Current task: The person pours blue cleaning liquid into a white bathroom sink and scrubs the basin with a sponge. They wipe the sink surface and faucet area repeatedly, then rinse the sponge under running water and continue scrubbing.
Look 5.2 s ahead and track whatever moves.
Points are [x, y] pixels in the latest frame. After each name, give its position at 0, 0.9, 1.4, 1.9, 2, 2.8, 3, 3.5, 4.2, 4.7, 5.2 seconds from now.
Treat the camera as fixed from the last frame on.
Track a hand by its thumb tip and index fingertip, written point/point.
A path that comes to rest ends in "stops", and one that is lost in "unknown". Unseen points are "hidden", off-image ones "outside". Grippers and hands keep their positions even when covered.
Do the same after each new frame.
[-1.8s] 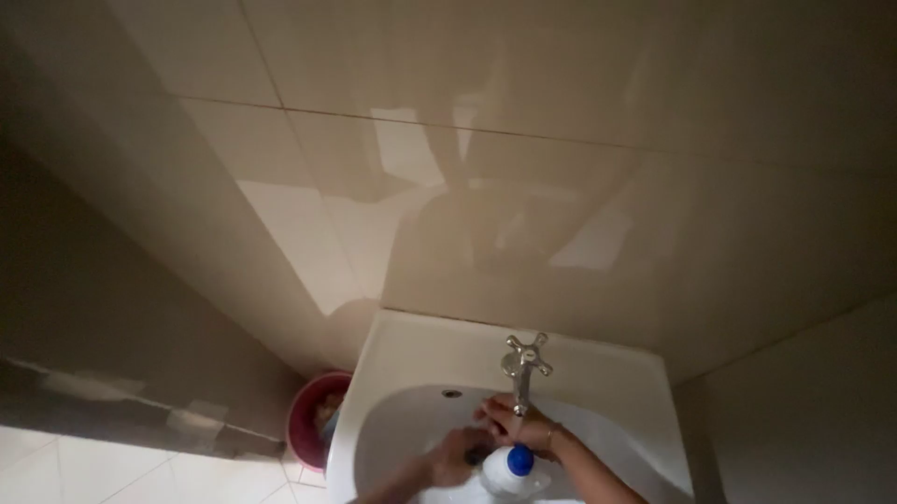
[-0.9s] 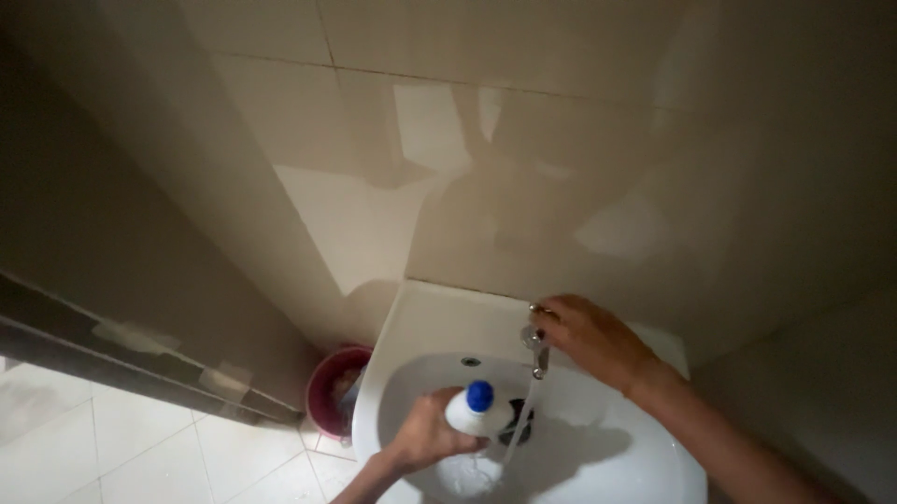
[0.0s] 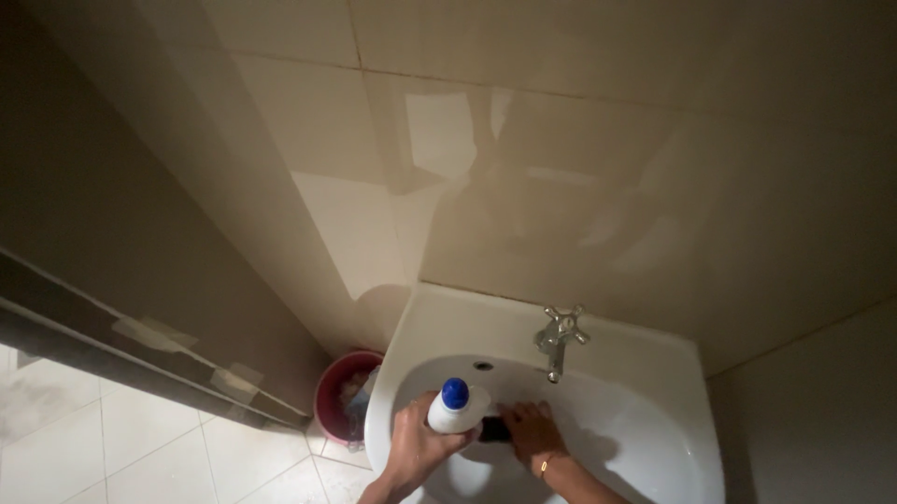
white cleaner bottle: [455, 417] [484, 283] [484, 282] [496, 356] [498, 376] [531, 463] [537, 450] [521, 439] [543, 423] [505, 395] [426, 413]
blue bottle cap: [454, 393] [484, 254] [487, 245] [525, 331] [537, 353] [666, 368] [653, 350] [617, 352] stops
white scrub brush with black bristles: [498, 428] [579, 451] [619, 484] [619, 484] [619, 484] [619, 484] [619, 484] [619, 484] [619, 484] [619, 484] [588, 483]
left hand: [475, 432]/[457, 405] [500, 303]/[481, 270] [501, 317]/[455, 260] [513, 376]/[492, 334] [513, 403]/[496, 361] [531, 484]/[536, 439] [543, 484]/[544, 427] [534, 469]/[521, 423] [580, 441]/[535, 412] [518, 411]/[493, 399] [435, 428]/[425, 378]
right hand: [511, 434]/[498, 403] [588, 456]/[582, 440] [595, 425]/[607, 382] [538, 351]/[550, 305] [520, 375]/[532, 321] [649, 391]/[649, 360] [639, 359]/[652, 346] [612, 350]/[638, 336] [526, 467]/[567, 400] [517, 465]/[533, 406] [576, 489]/[581, 453]

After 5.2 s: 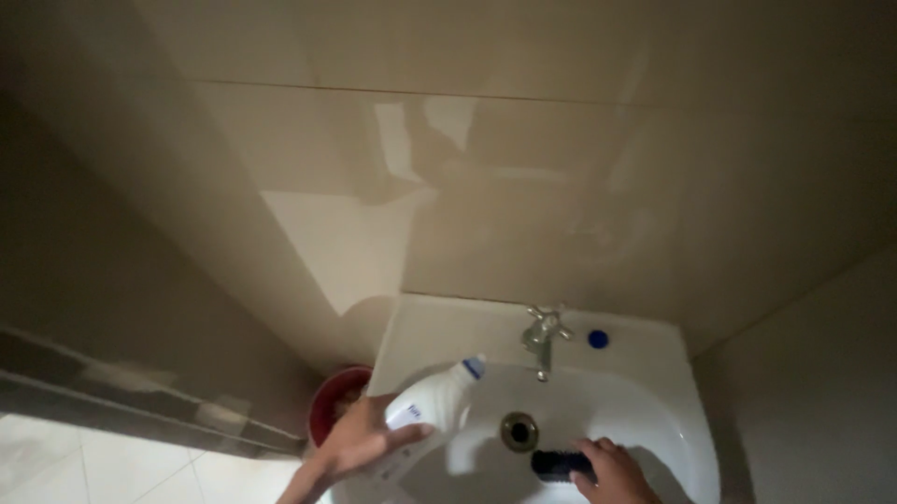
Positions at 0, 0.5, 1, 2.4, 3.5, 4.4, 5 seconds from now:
white cleaner bottle: [416, 419] [414, 433] [452, 438] [570, 463] [378, 442] [371, 419] [373, 411]
white scrub brush with black bristles: [568, 466] [611, 479] [709, 483] outside outside outside outside
left hand: [426, 431]/[413, 384] [422, 451]/[419, 411] [463, 463]/[443, 427] [610, 484]/[566, 450] [420, 463]/[411, 431] [402, 421]/[394, 398] [409, 417]/[398, 398]
right hand: [577, 480]/[578, 444] [587, 493]/[581, 453] [625, 456]/[632, 473] [718, 486]/[701, 502] [662, 460]/[656, 480] [648, 449]/[643, 470] [616, 440]/[613, 462]

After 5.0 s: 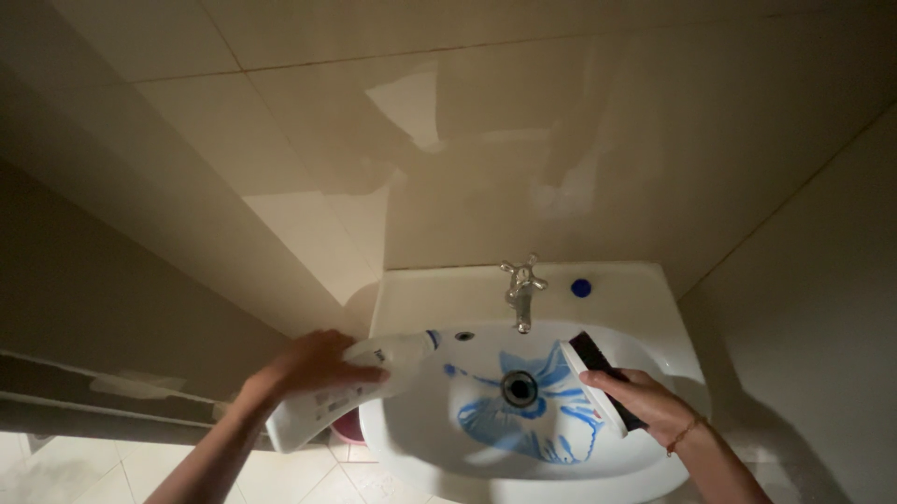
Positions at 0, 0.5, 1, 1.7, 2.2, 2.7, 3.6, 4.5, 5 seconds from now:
white cleaner bottle: [348, 384] [341, 382] [295, 417] [392, 418] [383, 288] [425, 258] [422, 239] stops
white scrub brush with black bristles: [600, 384] [617, 396] [602, 391] [619, 392] [606, 399] [587, 395] [580, 411] [532, 422] [448, 423]
left hand: [379, 382]/[372, 368] [369, 374]/[356, 364] [325, 408]/[335, 376] [396, 445]/[407, 399] [402, 305]/[390, 277] [439, 272]/[417, 242] [421, 345]/[411, 324] [405, 373]/[389, 335] [378, 357]/[351, 329]
right hand: [587, 376]/[590, 398] [602, 389]/[605, 414] [588, 383]/[593, 408] [606, 385]/[606, 406] [601, 395]/[592, 392] [569, 401]/[586, 366] [582, 407]/[598, 392] [525, 439]/[529, 404] [451, 431]/[453, 397]

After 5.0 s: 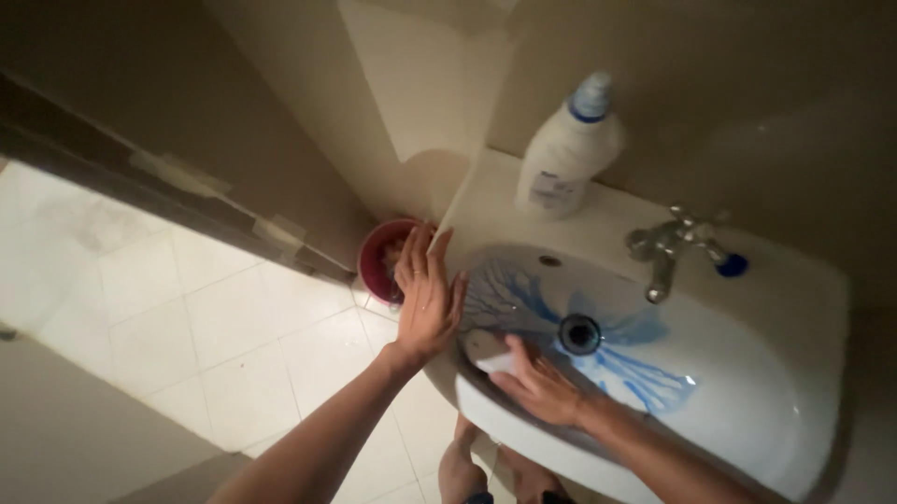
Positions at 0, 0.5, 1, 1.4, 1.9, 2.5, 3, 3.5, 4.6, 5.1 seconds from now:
white scrub brush with black bristles: [498, 357] [488, 278] [492, 283] [465, 302] [471, 284] [469, 260] [459, 241] [463, 252] [487, 354] [464, 322]
left hand: [464, 274]/[445, 231] [444, 264]/[413, 215] [448, 263]/[416, 214] [442, 255]/[411, 201] [441, 248]/[411, 201] [430, 246]/[407, 201] [435, 240]/[414, 199] [420, 242]/[388, 197] [438, 255]/[404, 202] [437, 255]/[396, 201]
right hand: [499, 368]/[510, 332] [468, 315]/[485, 271] [481, 311]/[493, 273] [471, 310]/[488, 264] [472, 301]/[474, 263] [474, 278]/[466, 231] [469, 267]/[458, 215] [464, 278]/[471, 243] [491, 351]/[484, 349] [461, 327]/[459, 316]

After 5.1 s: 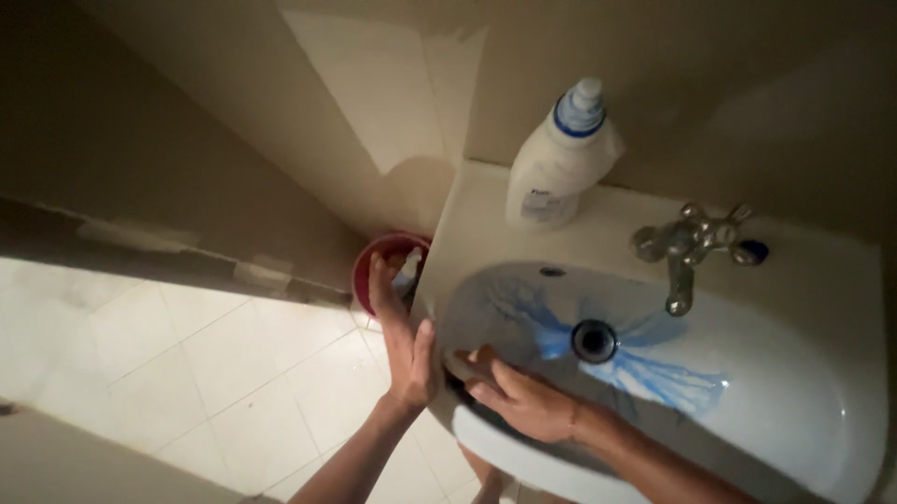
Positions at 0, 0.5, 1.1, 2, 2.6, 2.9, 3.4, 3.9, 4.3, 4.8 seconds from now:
white scrub brush with black bristles: [472, 377] [522, 385] [469, 415] [453, 405] [444, 402] [449, 403] [551, 426] [575, 423] [540, 404] [507, 345]
left hand: [430, 324]/[376, 260] [428, 326]/[378, 259] [410, 317]/[373, 251] [403, 311]/[400, 230] [395, 307]/[402, 228] [387, 301]/[397, 224] [422, 328]/[401, 244] [445, 346]/[389, 282] [469, 349]/[404, 297] [463, 340]/[396, 294]
right hand: [469, 387]/[466, 367] [517, 390]/[519, 375] [464, 402]/[471, 392] [447, 398]/[472, 394] [426, 381]/[449, 369] [442, 392]/[459, 397] [529, 421]/[524, 402] [569, 424]/[566, 410] [546, 419]/[524, 380] [509, 366]/[502, 336]

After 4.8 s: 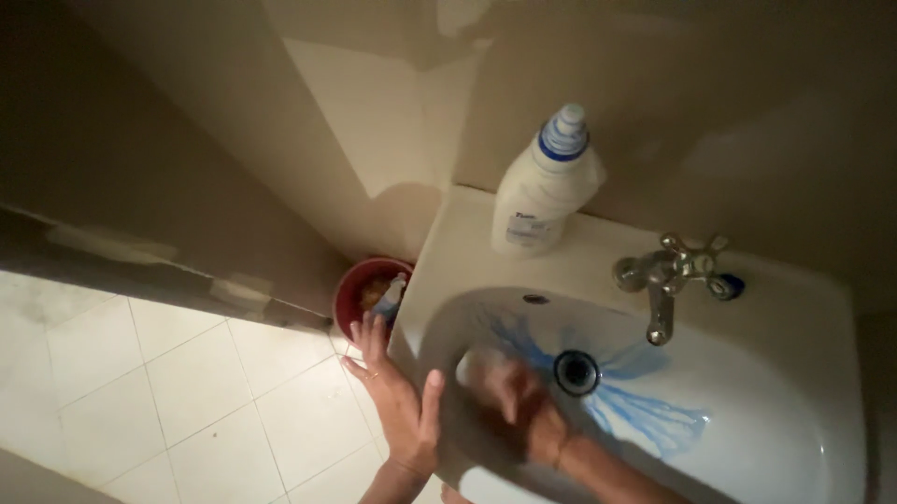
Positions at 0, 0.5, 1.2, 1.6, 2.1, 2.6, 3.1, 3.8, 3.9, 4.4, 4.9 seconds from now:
white scrub brush with black bristles: [485, 377] [503, 323] [459, 357] [470, 342] [472, 339] [495, 314] [555, 329] [540, 334] [533, 333] [491, 330] [541, 363]
left hand: [438, 368]/[374, 320] [441, 369]/[379, 319] [439, 369]/[379, 322] [444, 365]/[384, 319] [441, 367]/[382, 321] [436, 363]/[378, 318] [396, 366]/[341, 309] [406, 311]/[380, 243] [410, 298]/[382, 232] [456, 266]/[438, 206] [445, 274]/[427, 221]
right hand: [486, 398]/[480, 367] [491, 342]/[492, 324] [456, 377]/[467, 360] [471, 362]/[471, 341] [471, 371]/[462, 340] [494, 327]/[490, 303] [546, 326]/[552, 325] [541, 328]/[545, 329] [511, 328]/[516, 327] [468, 321]/[482, 317] [522, 363]/[540, 353]

